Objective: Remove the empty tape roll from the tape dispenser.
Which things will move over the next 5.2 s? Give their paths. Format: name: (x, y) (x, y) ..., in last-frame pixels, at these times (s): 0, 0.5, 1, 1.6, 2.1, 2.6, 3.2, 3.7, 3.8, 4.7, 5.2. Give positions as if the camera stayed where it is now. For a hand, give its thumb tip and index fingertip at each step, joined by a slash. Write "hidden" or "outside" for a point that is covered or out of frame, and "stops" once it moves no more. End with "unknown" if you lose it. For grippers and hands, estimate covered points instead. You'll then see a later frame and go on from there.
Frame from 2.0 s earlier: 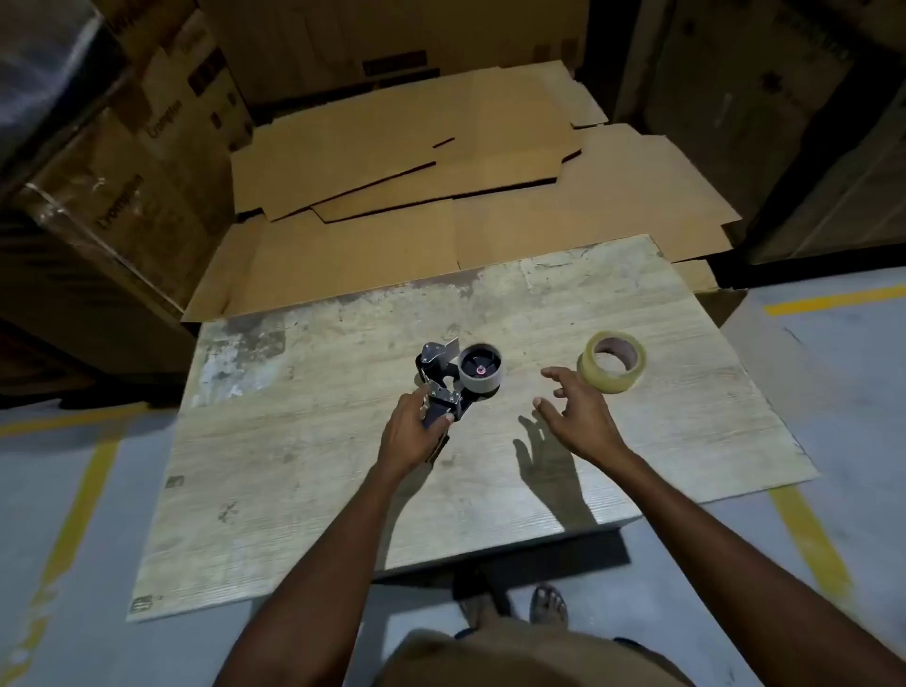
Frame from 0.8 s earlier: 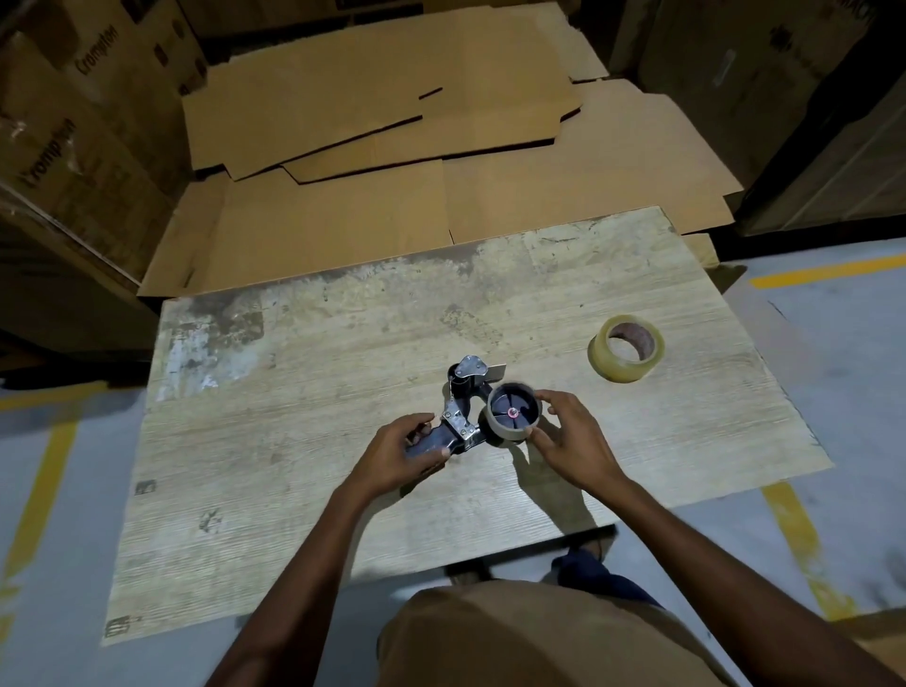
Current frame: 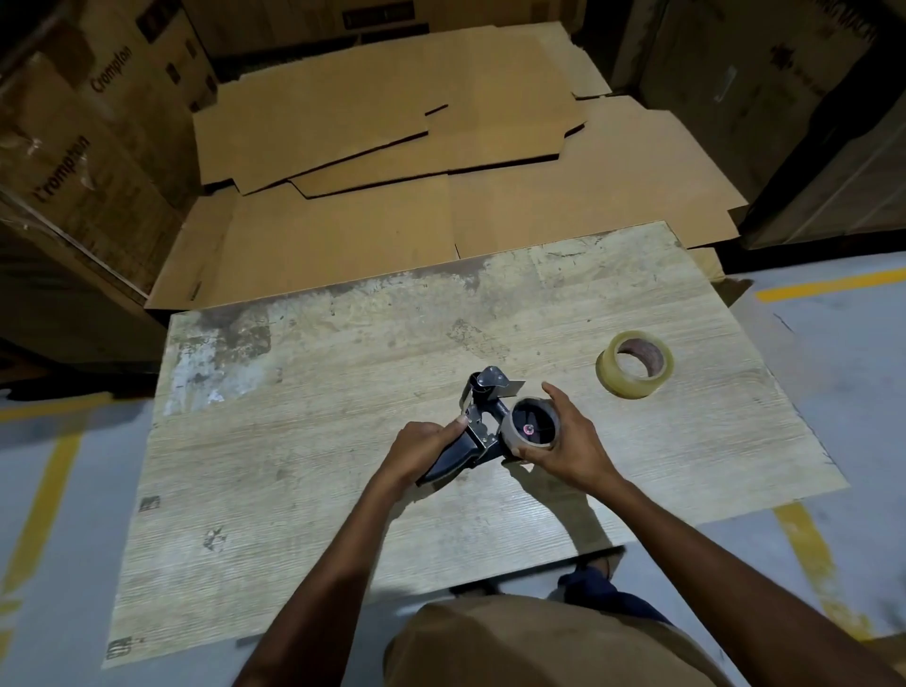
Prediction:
black handheld tape dispenser: (484, 428) (495, 412) (501, 404) (496, 349) (509, 352) (492, 391) (489, 422) (497, 420) (498, 421) (503, 427) (509, 436)
empty cardboard tape core: (529, 426) (542, 417) (548, 411) (532, 361) (541, 366) (538, 383) (540, 415) (537, 414) (537, 414) (547, 435) (544, 428)
left hand: (469, 417)/(433, 450) (477, 431)/(471, 429) (479, 419)/(476, 436) (480, 392)/(470, 390) (494, 397)/(487, 391) (465, 420)/(469, 430) (458, 407)/(451, 416) (493, 365)/(479, 411) (493, 366)/(477, 413) (504, 397)/(484, 416) (500, 380)/(489, 428)
right hand: (513, 452)/(544, 383) (527, 445)/(557, 383) (538, 446)/(566, 382) (581, 344)/(578, 336) (545, 348)/(543, 349) (559, 386)/(580, 364) (537, 425)/(555, 390) (524, 444)/(543, 375) (525, 442)/(544, 374) (545, 469)/(552, 411) (533, 457)/(550, 388)

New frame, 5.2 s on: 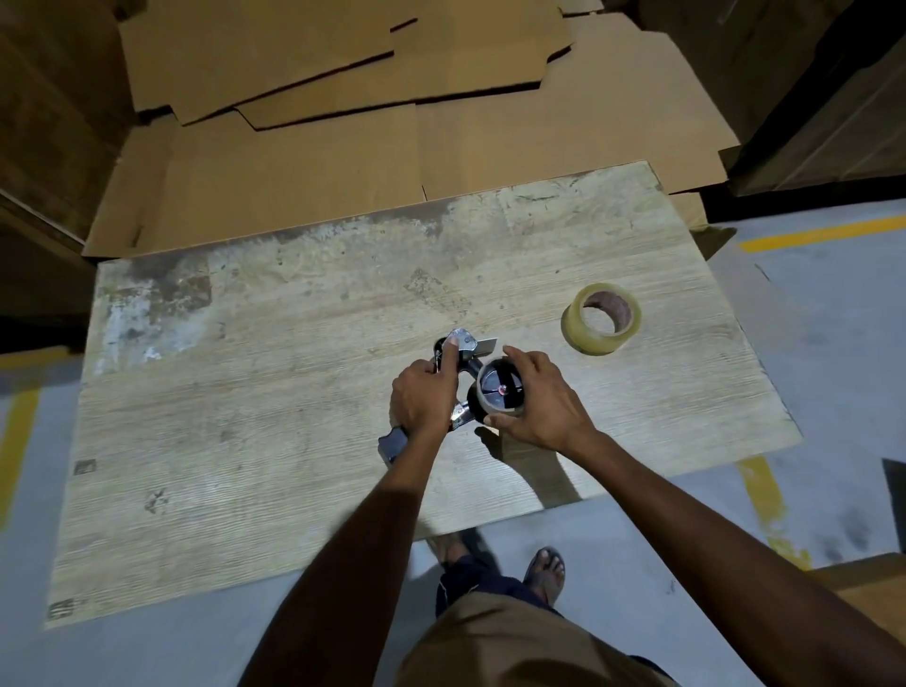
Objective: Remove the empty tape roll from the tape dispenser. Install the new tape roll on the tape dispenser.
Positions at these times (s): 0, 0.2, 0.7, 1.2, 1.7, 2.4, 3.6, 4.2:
empty cardboard tape core: (500, 387) (497, 385) (505, 381) (507, 383) (507, 383) (571, 354) hidden (641, 393)
full yellowish tape roll: (602, 317) (602, 317) (602, 317) (602, 317) (602, 317) (602, 317) (602, 317) (582, 315)
right hand: (487, 416)/(508, 345) (480, 411)/(485, 345) (481, 402)/(509, 350) (484, 402)/(508, 354) (488, 403)/(506, 355) (537, 369)/(579, 320) (605, 352)/(675, 310) (572, 348)/(607, 270)

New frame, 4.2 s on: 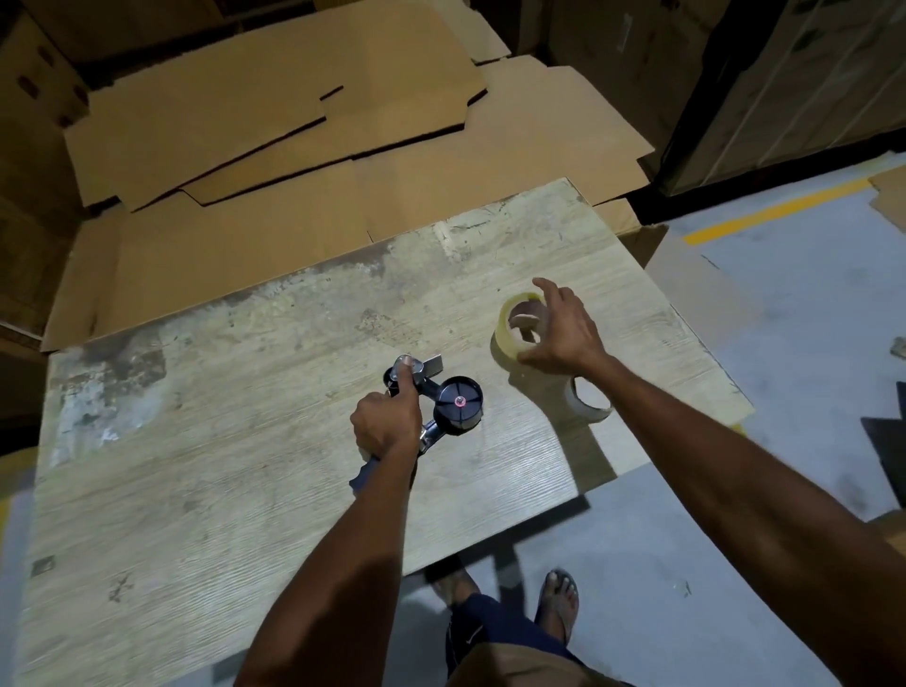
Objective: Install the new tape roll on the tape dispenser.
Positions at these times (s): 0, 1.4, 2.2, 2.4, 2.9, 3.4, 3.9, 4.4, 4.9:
black handheld tape dispenser: (428, 415) (376, 415) (378, 410) (379, 411) (384, 409) (384, 409) (383, 409) (377, 410) (383, 385)
full yellowish tape roll: (525, 326) (427, 391) (426, 392) (428, 391) (432, 395) (432, 399) (432, 399) (431, 402) (434, 394)
left hand: (404, 358)/(401, 414) (381, 378)/(371, 412) (392, 389)/(379, 394) (397, 394)/(375, 393) (399, 394)/(373, 390) (401, 396)/(370, 391) (401, 397)/(371, 392) (354, 407)/(333, 446) (359, 399)/(347, 420)
right hand: (518, 359)/(537, 281) (438, 434)/(416, 341) (439, 366)/(458, 371) (444, 367)/(464, 375) (446, 373)/(473, 388) (448, 376)/(475, 392) (447, 378)/(474, 390) (456, 381)/(463, 393) (466, 360)/(469, 363)

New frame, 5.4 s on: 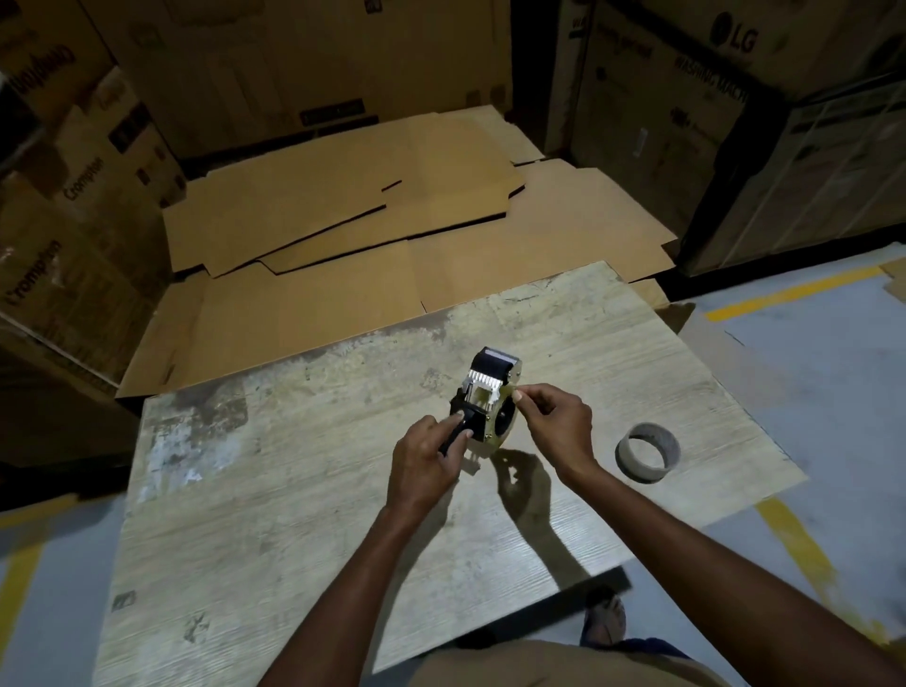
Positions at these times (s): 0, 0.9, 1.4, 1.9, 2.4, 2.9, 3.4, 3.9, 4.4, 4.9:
black handheld tape dispenser: (480, 399) (486, 408) (477, 407) (445, 423) (433, 460) (433, 460) (436, 459) (438, 459) (434, 459) (429, 461)
full yellowish tape roll: (500, 416) (501, 422) (494, 425) (483, 431) (478, 451) stops
left hand: (466, 435)/(457, 411) (471, 449)/(465, 429) (461, 440)/(454, 420) (427, 454)/(425, 443) (412, 487)/(411, 483) (406, 482)/(405, 470) (451, 489)/(452, 447) (454, 496)/(451, 445) (449, 484)/(446, 445) (409, 471)/(400, 448)
right hand: (518, 393)/(516, 391) (505, 400)/(513, 397) (494, 409)/(496, 403) (514, 419)/(519, 417) (479, 494)/(497, 413) (479, 489)/(489, 417) (483, 492)/(495, 411) (489, 485)/(483, 412) (475, 482)/(487, 411) (453, 447)/(452, 420)

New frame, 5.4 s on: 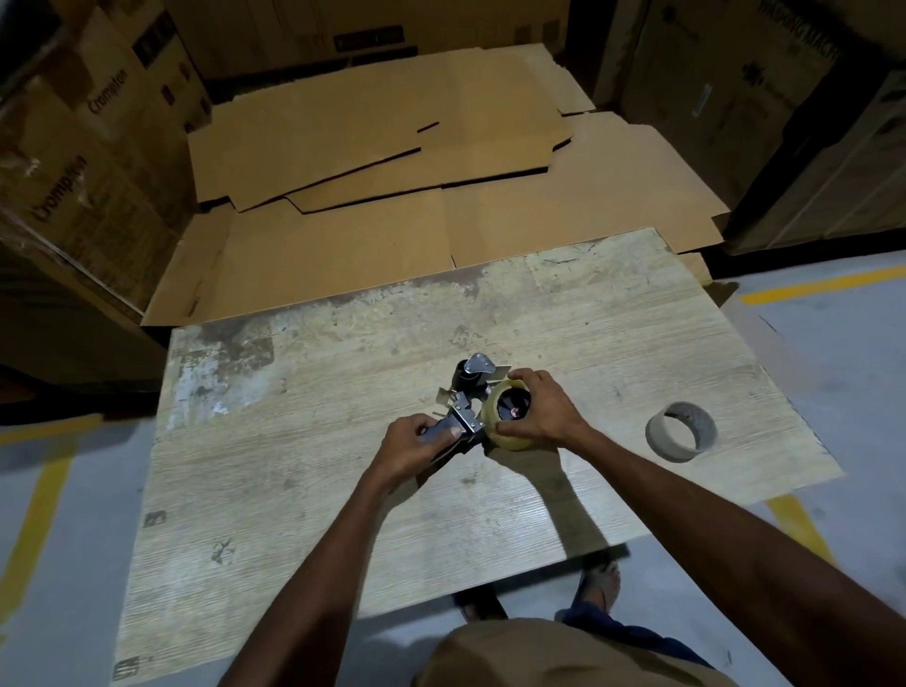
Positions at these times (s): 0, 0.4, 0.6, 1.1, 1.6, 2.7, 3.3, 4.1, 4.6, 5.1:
black handheld tape dispenser: (466, 411) (484, 399) (495, 392) (508, 385) (518, 373) (539, 341) (518, 344) (509, 344) (507, 350) (499, 344)
full yellowish tape roll: (511, 412) (527, 411) (534, 405) (539, 403) (537, 389) (555, 358) (532, 357) (521, 349) (520, 354) (513, 348)
left hand: (458, 428)/(439, 445) (470, 425)/(472, 421) (481, 427)/(482, 416) (498, 424)/(492, 410) (503, 414)/(494, 396) (522, 385)/(510, 363) (502, 385)/(491, 366) (490, 398)/(496, 364) (487, 405)/(492, 374) (484, 401)/(484, 370)
right hand: (494, 430)/(510, 378) (522, 398)/(528, 378) (519, 407)/(526, 377) (532, 387)/(534, 383) (540, 375)/(538, 390) (563, 339)/(562, 357) (540, 322)/(534, 336) (545, 300)/(545, 316) (539, 304)/(533, 323) (532, 300)/(525, 322)

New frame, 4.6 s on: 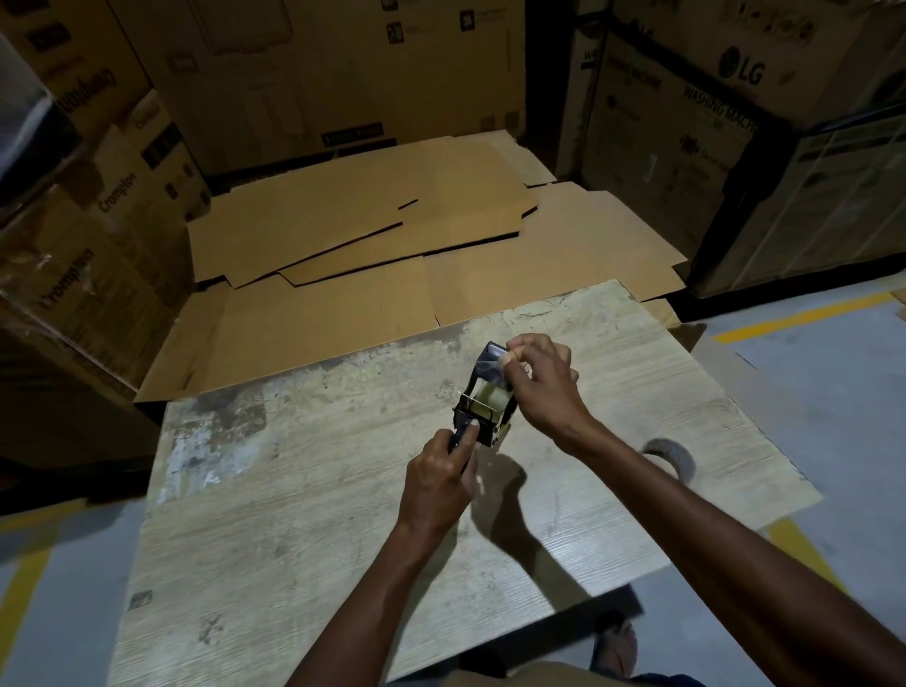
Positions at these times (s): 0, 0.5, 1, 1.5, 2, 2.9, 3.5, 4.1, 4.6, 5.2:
black handheld tape dispenser: (486, 399) (479, 395) (476, 409) (469, 403) (469, 393) (479, 416) (479, 406) (476, 419) (487, 441) (509, 467)
full yellowish tape roll: (498, 402) (491, 397) (486, 407) (482, 399) (489, 395) (493, 420) (488, 412) (511, 421) (520, 429) (524, 430)
left hand: (471, 454)/(473, 423) (468, 450)/(466, 420) (463, 468)/(464, 438) (454, 465)/(453, 441) (458, 443)/(452, 417) (472, 460)/(464, 437) (471, 450)/(467, 433) (469, 445)/(461, 439) (477, 470)/(472, 474) (469, 512)/(475, 512)
right hand: (508, 355)/(505, 372) (501, 351)/(497, 371) (524, 328)/(526, 349) (533, 346)/(530, 349) (504, 370)/(513, 350) (484, 410)/(532, 371) (497, 385)/(529, 358) (531, 395)/(555, 384) (548, 448)/(568, 437) (544, 475)/(533, 520)

